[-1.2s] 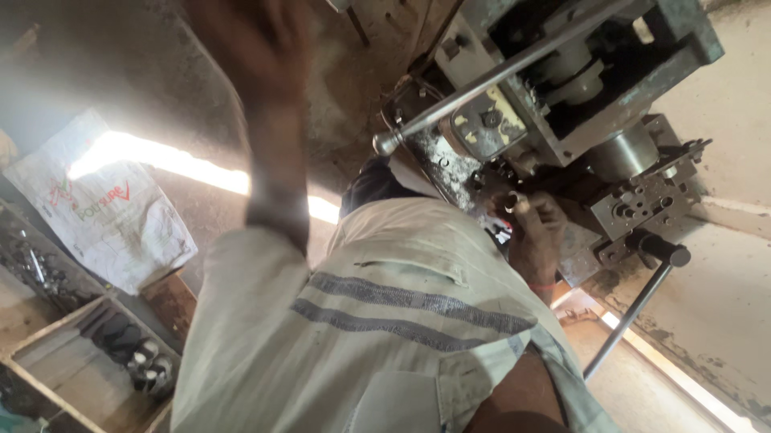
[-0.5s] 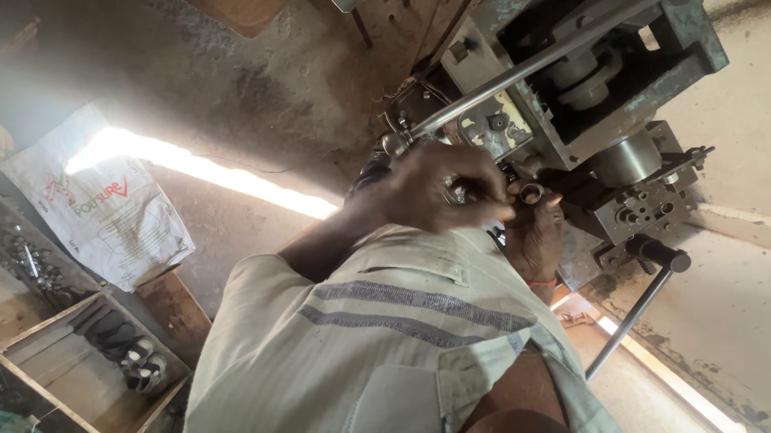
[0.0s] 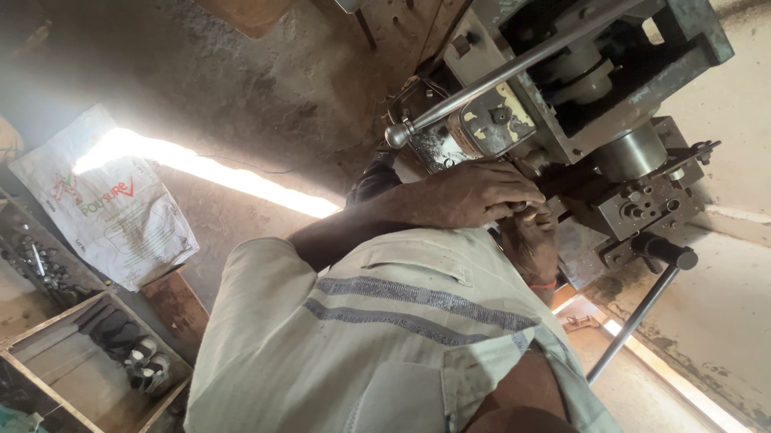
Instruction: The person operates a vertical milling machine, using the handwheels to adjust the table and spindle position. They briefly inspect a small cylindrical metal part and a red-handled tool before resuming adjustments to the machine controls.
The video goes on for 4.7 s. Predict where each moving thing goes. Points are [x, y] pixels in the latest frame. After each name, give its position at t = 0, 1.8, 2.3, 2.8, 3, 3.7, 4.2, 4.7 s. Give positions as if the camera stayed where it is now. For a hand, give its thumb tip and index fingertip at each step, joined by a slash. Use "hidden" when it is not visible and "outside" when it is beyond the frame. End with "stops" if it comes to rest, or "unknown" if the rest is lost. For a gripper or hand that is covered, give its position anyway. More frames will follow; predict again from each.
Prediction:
small cylindrical metal sleeve: hidden hidden [443, 179] [546, 191] [559, 198] [560, 199] [549, 207] [557, 200]
red-handled tool: hidden hidden hidden [539, 306] [558, 292] [620, 291] [616, 271] [567, 246]
left hand: [516, 219]/[542, 200] [471, 183]/[468, 156] [441, 193]/[453, 172] [532, 203]/[555, 168] [546, 206]/[561, 179] [542, 208]/[566, 187] stops

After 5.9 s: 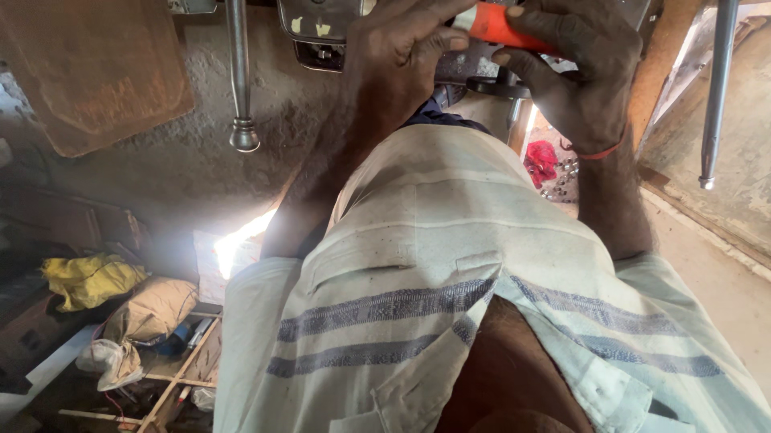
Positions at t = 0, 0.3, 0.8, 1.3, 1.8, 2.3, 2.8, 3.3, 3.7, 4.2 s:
small cylindrical metal sleeve: [464, 17] [457, 22] [468, 51] [464, 100] [475, 80] [487, 75] [492, 84] [486, 72] [485, 67] [491, 74]
red-handled tool: [516, 30] [514, 36] [508, 57] [492, 104] [498, 86] [502, 74] [507, 85] [496, 74] [495, 73] [501, 73]
left hand: [446, 31]/outside [450, 42]/[460, 9] [471, 59]/[476, 27] [472, 120]/[476, 91] [481, 98]/[480, 70] [494, 86]/[489, 61] [495, 91]/[498, 72] [493, 82]/[491, 62] [488, 78]/[486, 58] [498, 83]/[494, 60]
right hand: [505, 60]/[524, 20] [503, 68]/[521, 25] [493, 86]/[505, 46] [474, 120]/[497, 93] [481, 103]/[501, 75] [487, 85]/[504, 62] [492, 99]/[516, 74] [485, 89]/[497, 67] [482, 88]/[496, 64] [491, 84]/[507, 67]

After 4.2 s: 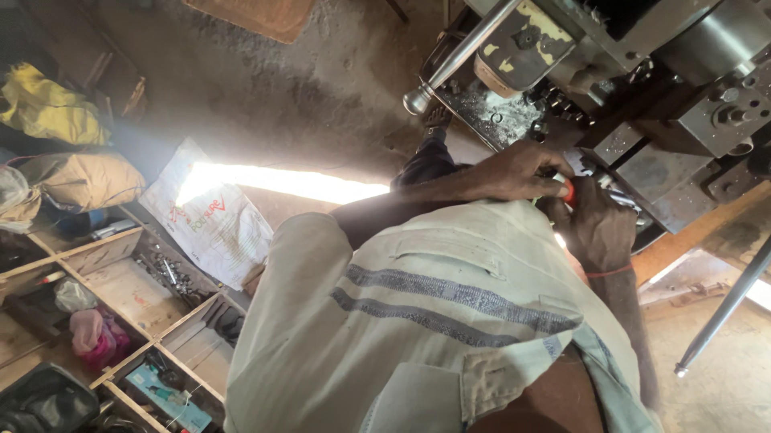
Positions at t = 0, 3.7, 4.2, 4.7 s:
long steel lever with ball end: [464, 51] outside outside [536, 30]
left hand: [563, 197]/[567, 178] [458, 112]/[450, 70] [464, 108]/[451, 68] [477, 119]/[465, 93]

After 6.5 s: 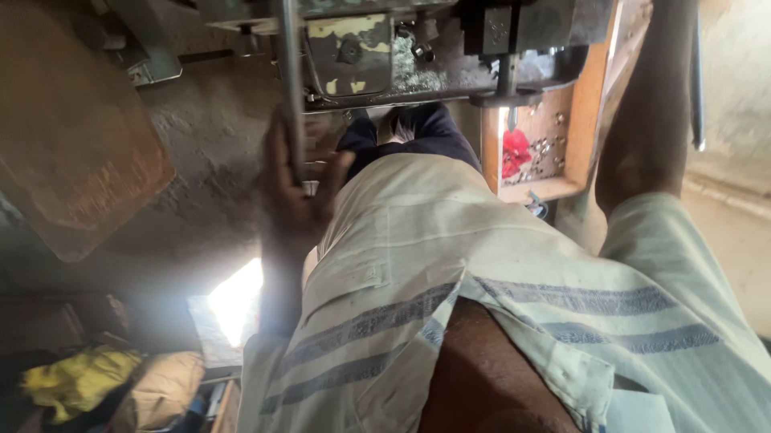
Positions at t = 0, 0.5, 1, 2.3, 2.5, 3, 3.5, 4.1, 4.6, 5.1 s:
long steel lever with ball end: [293, 90] [209, 87] [110, 115] [61, 50] [57, 52] [66, 49] [59, 41] [52, 37] [53, 41] [65, 63]
dark metal handwheel: [506, 99] [506, 99] [506, 99] [493, 114] [499, 108] [499, 108] [502, 104] [509, 98] [501, 107] [499, 109]
left hand: [342, 152]/[283, 102] [150, 196]/[162, 161] [52, 246]/[34, 202] outside outside outside outside outside/[10, 242] outside/[8, 241] outside

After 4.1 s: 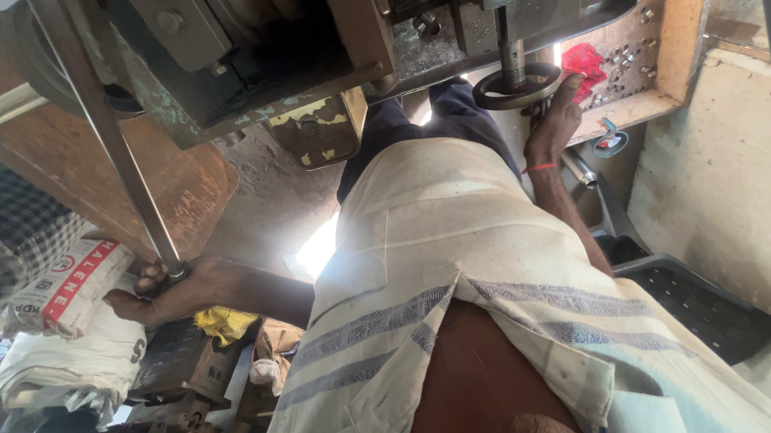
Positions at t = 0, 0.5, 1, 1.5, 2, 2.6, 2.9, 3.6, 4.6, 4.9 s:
long steel lever with ball end: [108, 132] [110, 135] [123, 151] [134, 150] [123, 147] stops
left hand: [106, 303]/[138, 291] [106, 303]/[136, 290] [112, 307]/[120, 286] [126, 301]/[133, 277] [108, 302]/[133, 282] [106, 302]/[126, 283] stops
right hand: [580, 82]/[534, 96] [592, 67]/[554, 104] [492, 93]/[493, 94] [503, 98]/[500, 93] [499, 108]/[496, 98] [568, 77]/[533, 86] [595, 57]/[553, 84] [537, 91]/[523, 94] [499, 101]/[497, 92] [581, 68]/[535, 80]

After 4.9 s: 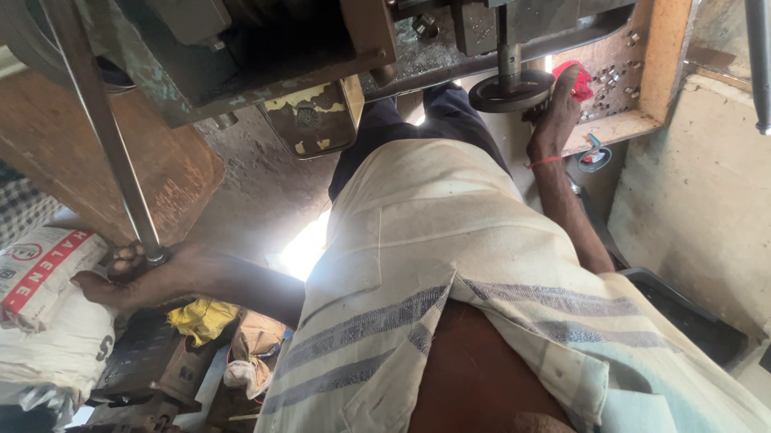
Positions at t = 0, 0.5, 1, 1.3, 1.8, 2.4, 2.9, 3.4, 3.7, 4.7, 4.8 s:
left hand: [80, 287]/[96, 268] [81, 288]/[101, 271] [95, 288]/[110, 276] [97, 289]/[88, 265] [80, 288]/[95, 269] [83, 287]/[103, 268] [84, 284]/[100, 269] [105, 287]/[89, 273] [87, 287]/[92, 272] [80, 284]/[107, 271] [80, 285]/[105, 270]
right hand: [572, 80]/[527, 90] [505, 97]/[495, 114] [490, 114]/[486, 112] [487, 101]/[482, 98] [490, 104]/[491, 103] [581, 77]/[539, 99] [518, 103]/[507, 105] [492, 98]/[486, 95] [513, 94]/[511, 87] [518, 93]/[499, 109] [487, 100]/[485, 106]

